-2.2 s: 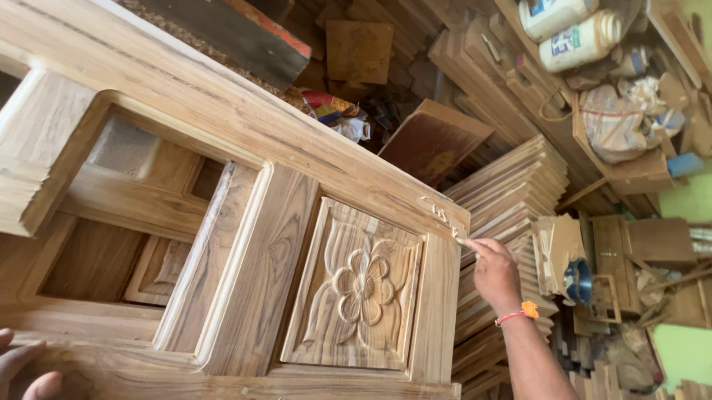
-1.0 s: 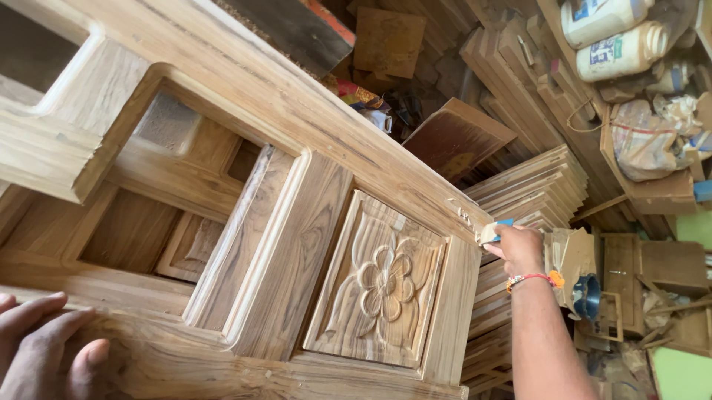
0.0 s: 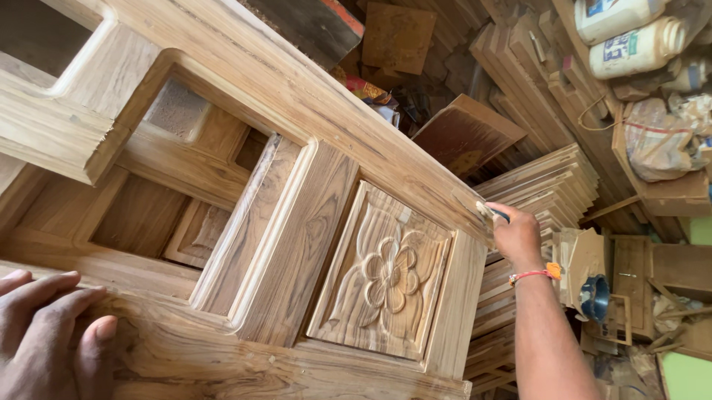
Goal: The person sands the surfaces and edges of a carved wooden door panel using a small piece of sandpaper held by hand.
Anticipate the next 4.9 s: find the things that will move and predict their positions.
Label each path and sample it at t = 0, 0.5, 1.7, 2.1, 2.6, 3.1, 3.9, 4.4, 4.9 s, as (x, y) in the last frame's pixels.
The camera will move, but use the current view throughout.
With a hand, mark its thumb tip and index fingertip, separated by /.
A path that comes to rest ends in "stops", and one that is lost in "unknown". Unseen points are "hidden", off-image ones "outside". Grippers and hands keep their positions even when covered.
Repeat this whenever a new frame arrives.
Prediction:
small blue putty scraper: (493, 212) (487, 229) (501, 224) (495, 231) (509, 240) (503, 230) (506, 214) (482, 236) (511, 230)
left hand: (108, 319)/(90, 313) (105, 323)/(89, 313) (102, 328)/(89, 312) (105, 324)/(86, 315) (103, 326)/(82, 315) (108, 323)/(85, 315) (116, 332)/(98, 317) (106, 330)/(85, 322) (102, 334)/(84, 319)
right hand: (497, 217)/(488, 204) (489, 237)/(477, 223) (502, 235)/(492, 219) (507, 243)/(494, 228) (507, 247)/(498, 232) (504, 227)/(500, 224) (502, 214)/(499, 205) (481, 240)/(478, 229) (512, 232)/(506, 221)

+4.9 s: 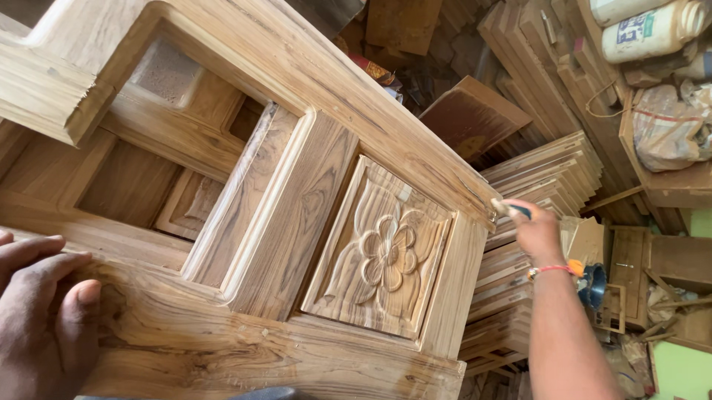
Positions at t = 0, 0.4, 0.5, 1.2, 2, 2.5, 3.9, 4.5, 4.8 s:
small blue putty scraper: (512, 209) (502, 223) (497, 235) (514, 215) (493, 251) (497, 283) (347, 104) (347, 135) (333, 142)
left hand: (88, 290)/(71, 276) (85, 291)/(68, 277) (87, 291)/(68, 279) (95, 282)/(78, 270) (102, 271)/(83, 250) (108, 171)/(95, 146) outside outside outside
right hand: (512, 211)/(507, 200) (506, 231)/(495, 219) (501, 238)/(490, 228) (511, 214)/(505, 203) (507, 267)/(497, 231) (510, 304)/(503, 268) (351, 131)/(333, 105) (363, 151)/(349, 126) (351, 154)/(339, 129)

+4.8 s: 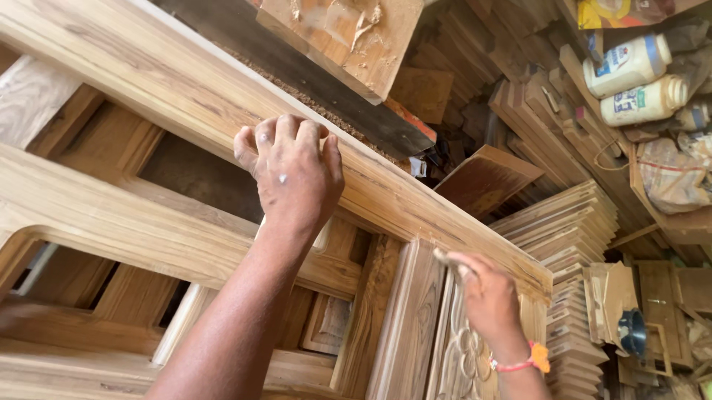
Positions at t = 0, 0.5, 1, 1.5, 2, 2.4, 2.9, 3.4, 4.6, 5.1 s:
small blue putty scraper: (451, 261) (453, 247) (436, 220) (448, 245) (462, 250) (482, 248) (440, 221) (506, 241) (466, 184) (414, 197)
left hand: (331, 138)/(318, 134) (333, 141)/(320, 138) (332, 143)/(320, 141) (328, 142)/(316, 140) (324, 139)/(313, 139) (324, 142)/(312, 141) (324, 144)/(311, 142) (317, 136)/(305, 137) (271, 95)/(266, 85) (247, 92)/(249, 72)
right hand: (467, 270)/(454, 251) (462, 254)/(449, 237) (445, 234)/(434, 222) (464, 247)/(450, 232) (477, 258)/(464, 242) (493, 256)/(483, 241) (443, 222)/(442, 214) (503, 240)/(499, 232) (466, 187)/(462, 173) (427, 210)/(415, 191)

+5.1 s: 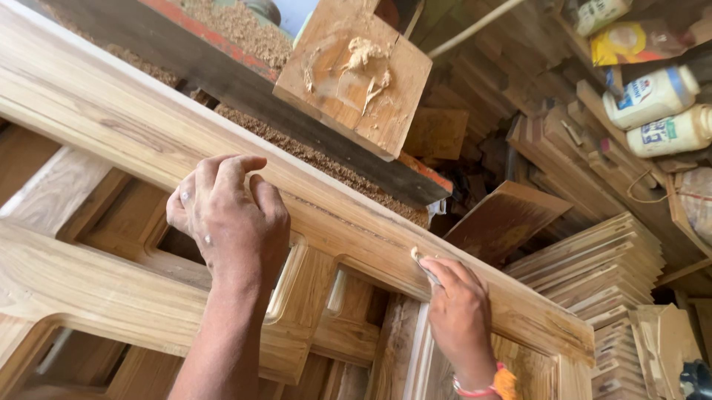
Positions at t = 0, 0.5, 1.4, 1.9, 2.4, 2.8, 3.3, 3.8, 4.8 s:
small blue putty scraper: (425, 267) (424, 253) (342, 246) (307, 243) (383, 267) (407, 288) (461, 263) (340, 224) (406, 231)
left hand: (256, 185)/(259, 165) (253, 182)/(258, 163) (66, 194)/(118, 180) (83, 194)/(136, 169) (82, 195)/(136, 171) (79, 196)/(132, 169) (94, 187)/(139, 170) (99, 188)/(138, 169) (105, 190)/(145, 170)
right hand: (439, 281)/(426, 260) (433, 271)/(423, 252) (351, 258)/(342, 238) (321, 253)/(311, 226) (387, 282)/(373, 255) (415, 296)/(405, 267) (456, 261)/(460, 266) (337, 223)/(340, 235) (408, 236)/(397, 223)

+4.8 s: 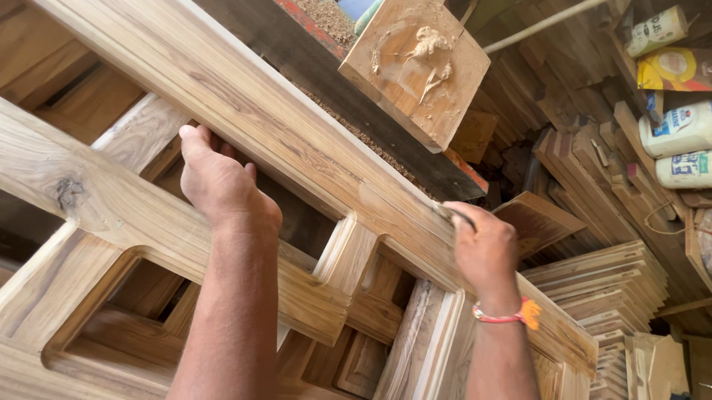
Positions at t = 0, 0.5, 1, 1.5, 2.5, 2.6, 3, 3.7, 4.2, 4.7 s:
small blue putty scraper: (454, 216) (467, 233) (488, 239) (433, 188) (441, 226) (437, 235) (408, 204) (249, 155) (288, 167) (293, 148)
left hand: (184, 128)/(215, 114) (181, 129)/(210, 119) (186, 127)/(220, 115) (209, 133)/(228, 119) outside outside outside outside outside outside
right hand: (455, 221)/(445, 206) (472, 240)/(459, 225) (490, 239)/(493, 236) (430, 187)/(424, 177) (447, 236)/(455, 216) (442, 243)/(455, 220) (404, 213)/(414, 188) (265, 179)/(257, 130) (307, 189)/(294, 145) (295, 179)/(285, 135)

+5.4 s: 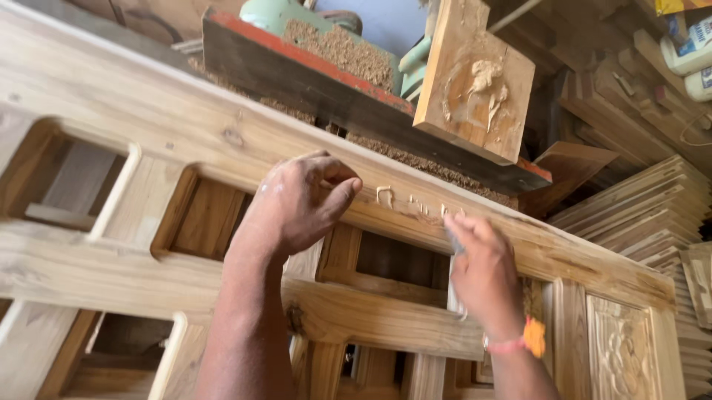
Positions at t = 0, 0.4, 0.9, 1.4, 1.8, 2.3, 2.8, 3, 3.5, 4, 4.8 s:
small blue putty scraper: (453, 234) (401, 233) (456, 234) (420, 198) (441, 206) (465, 232) (453, 254) (502, 242) (489, 224) (395, 185) (357, 198)
left hand: (355, 185)/(349, 182) (353, 188)/(344, 182) (337, 176)/(342, 166) (316, 157)/(332, 144) (310, 150)/(329, 136) (313, 154)/(332, 137) (308, 151)/(328, 136) (303, 150)/(322, 136) (279, 145)/(298, 126) (261, 137)/(278, 121) (225, 141)/(242, 118)
right hand: (470, 254)/(448, 221) (433, 248)/(402, 219) (469, 256)/(448, 222) (417, 210)/(417, 219) (441, 216)/(436, 200) (484, 253)/(467, 224) (464, 272)/(449, 234) (511, 260)/(503, 239) (484, 224)/(491, 235) (386, 192)/(402, 210) (376, 216)/(356, 189)

